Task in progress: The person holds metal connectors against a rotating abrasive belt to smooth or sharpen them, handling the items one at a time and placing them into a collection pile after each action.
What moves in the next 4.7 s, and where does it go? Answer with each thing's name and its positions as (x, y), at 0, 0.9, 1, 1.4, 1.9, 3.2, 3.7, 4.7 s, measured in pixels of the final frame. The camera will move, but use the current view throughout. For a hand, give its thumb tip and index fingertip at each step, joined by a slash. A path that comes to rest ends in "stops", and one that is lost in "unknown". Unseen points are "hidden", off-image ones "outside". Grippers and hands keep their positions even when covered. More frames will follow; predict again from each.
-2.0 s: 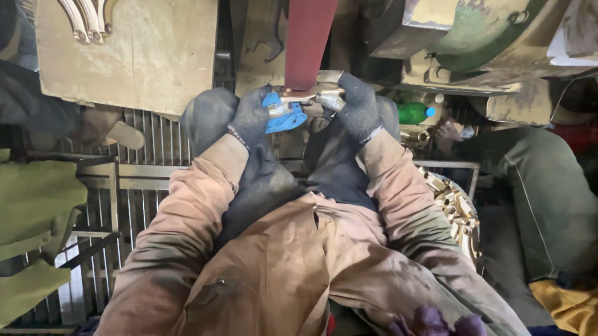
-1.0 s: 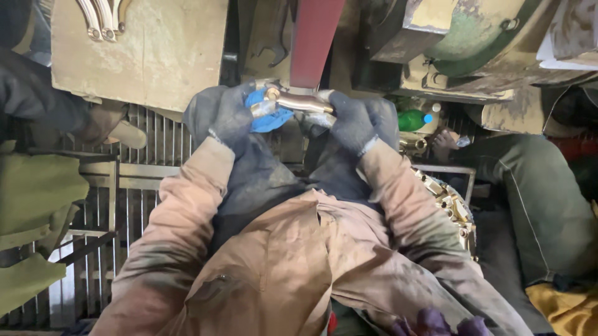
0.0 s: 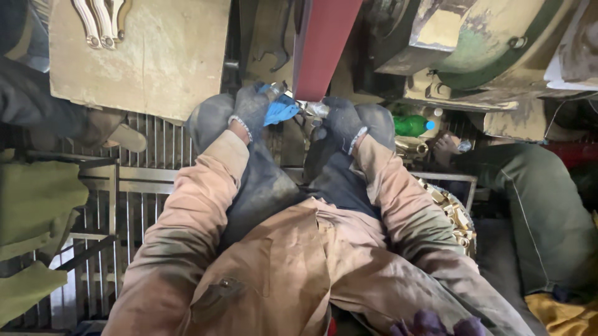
curved brass connector: (297, 101) (297, 100) (296, 100) (312, 136) (461, 199) (447, 196) (451, 195) (425, 187)
left hand: (283, 86)/(276, 87) (268, 94)/(275, 84) (266, 94)/(273, 84) (285, 138)/(293, 121) (308, 150)/(311, 133) (315, 157)/(318, 140) (317, 156)/(319, 138) (216, 133)/(199, 112)
right hand: (317, 105)/(313, 104) (309, 109)/(311, 111) (308, 112)/(310, 114) (325, 160)/(328, 138) (466, 219)/(473, 205) (455, 210)/(453, 195) (464, 207)/(461, 198) (341, 166)/(341, 155)

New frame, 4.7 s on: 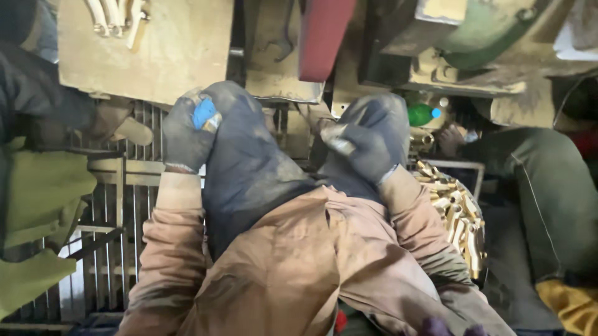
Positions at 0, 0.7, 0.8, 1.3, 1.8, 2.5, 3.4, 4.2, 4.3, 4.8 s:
curved brass connector: (136, 24) (136, 24) (132, 16) (143, 78) (275, 158) (310, 144) (305, 115) (312, 102) (316, 98) (318, 90)
left hand: (219, 114)/(203, 93) (146, 42)/(132, 33) (140, 45)/(126, 33) (128, 81)/(113, 71) (259, 164)/(259, 143) (302, 147)/(309, 126) (302, 100)/(307, 96) (303, 95)/(304, 101) (302, 98)/(303, 103) (302, 93)/(306, 92)
right hand: (338, 141)/(338, 130) (320, 141)/(315, 131) (318, 142)/(315, 133) (321, 144)/(322, 136) (301, 168)/(294, 133) (305, 166)/(316, 152) (297, 134)/(294, 124) (311, 123)/(310, 110) (316, 117)/(325, 105) (322, 108)/(322, 98)

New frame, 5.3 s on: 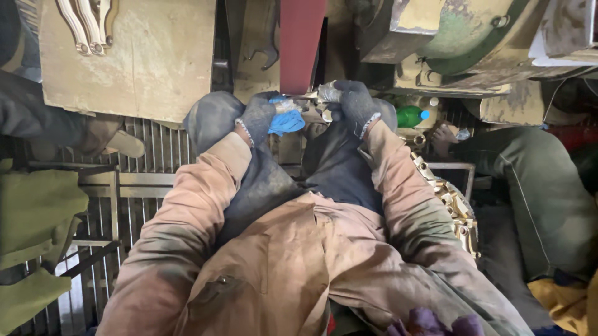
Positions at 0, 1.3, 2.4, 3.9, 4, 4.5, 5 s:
curved brass connector: (305, 97) (298, 101) (289, 99) (288, 98) (287, 99) (294, 133) (394, 173)
left hand: (288, 104)/(292, 102) (283, 104)/(286, 98) (268, 85)/(264, 85) (265, 88)/(267, 88) (264, 89)/(267, 86) (274, 131)/(280, 112) (278, 131)/(285, 126)
right hand: (329, 89)/(321, 92) (315, 85)/(311, 88) (304, 103)/(303, 108) (300, 107)/(301, 108) (300, 106)/(301, 108) (309, 156)/(299, 142) (412, 202)/(410, 179)

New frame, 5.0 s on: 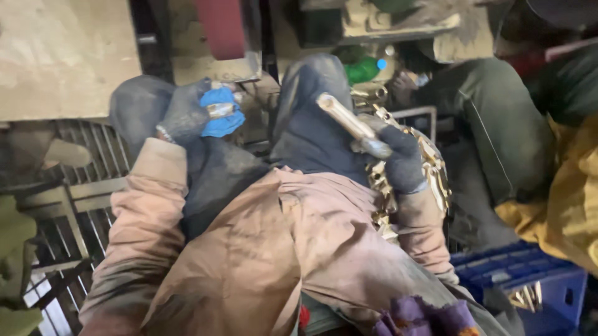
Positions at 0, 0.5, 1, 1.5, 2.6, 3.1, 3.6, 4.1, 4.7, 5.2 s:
curved brass connector: (346, 118) (454, 198) (433, 240) (406, 282) hidden hidden hidden hidden hidden hidden
left hand: (221, 97)/(230, 92) (244, 120)/(244, 103) (238, 125)/(239, 108) (237, 122)/(243, 107) (226, 119)/(229, 98) (178, 123)/(155, 95) (136, 112)/(100, 90) (72, 84)/(55, 71) (79, 60)/(55, 46) outside
right hand: (367, 142)/(362, 120) (471, 211)/(473, 197) (451, 249)/(443, 236) (430, 302)/(419, 275) (405, 264)/(404, 264) (466, 211)/(454, 209) (297, 101)/(292, 94) (277, 82)/(281, 78) (271, 71)/(272, 67) (269, 67)/(273, 63)

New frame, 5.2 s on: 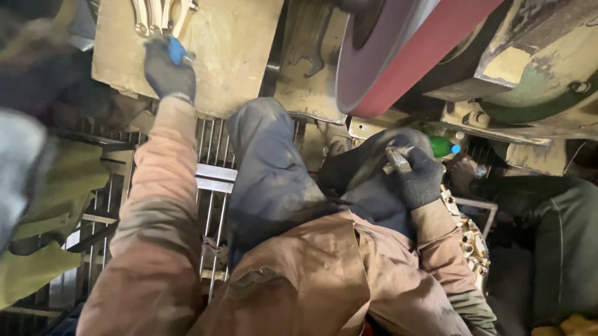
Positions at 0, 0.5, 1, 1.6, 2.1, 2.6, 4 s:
curved brass connector: (183, 17) (182, 3) (204, 51) (211, 86) (307, 189) (350, 187) (347, 150)
left hand: (156, 40)/(165, 37) (178, 26)/(178, 21) (194, 75)/(192, 72) (200, 99)/(186, 85) (288, 195)/(290, 174) (338, 196)/(345, 169) (340, 131)/(342, 132)
right hand: (392, 153)/(395, 149) (396, 155)/(396, 149) (401, 156)/(400, 153) (403, 164)/(402, 159) (367, 201)/(365, 173) (348, 213)/(347, 194) (342, 158)/(334, 154)

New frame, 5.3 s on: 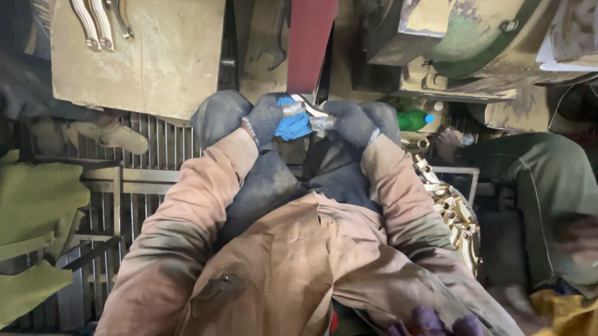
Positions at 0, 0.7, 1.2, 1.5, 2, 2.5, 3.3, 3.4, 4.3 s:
curved brass connector: (309, 106) (306, 97) (304, 99) (304, 94) (300, 97) (301, 102) (297, 97) stops
left hand: (298, 105)/(302, 107) (294, 105)/(298, 104) (291, 105)/(294, 110) (280, 112)/(287, 106) (288, 102)/(293, 102) (277, 102)/(278, 86) (277, 83)/(273, 90) (279, 84)/(276, 91) (275, 85)/(272, 79)
right hand: (311, 122)/(311, 120) (329, 98)/(325, 89) (321, 87)/(318, 86) (323, 96)/(320, 78) (320, 90)/(316, 87) (311, 117)/(313, 98) (313, 105)/(312, 106) (315, 108)/(309, 102) (308, 108)/(310, 105)

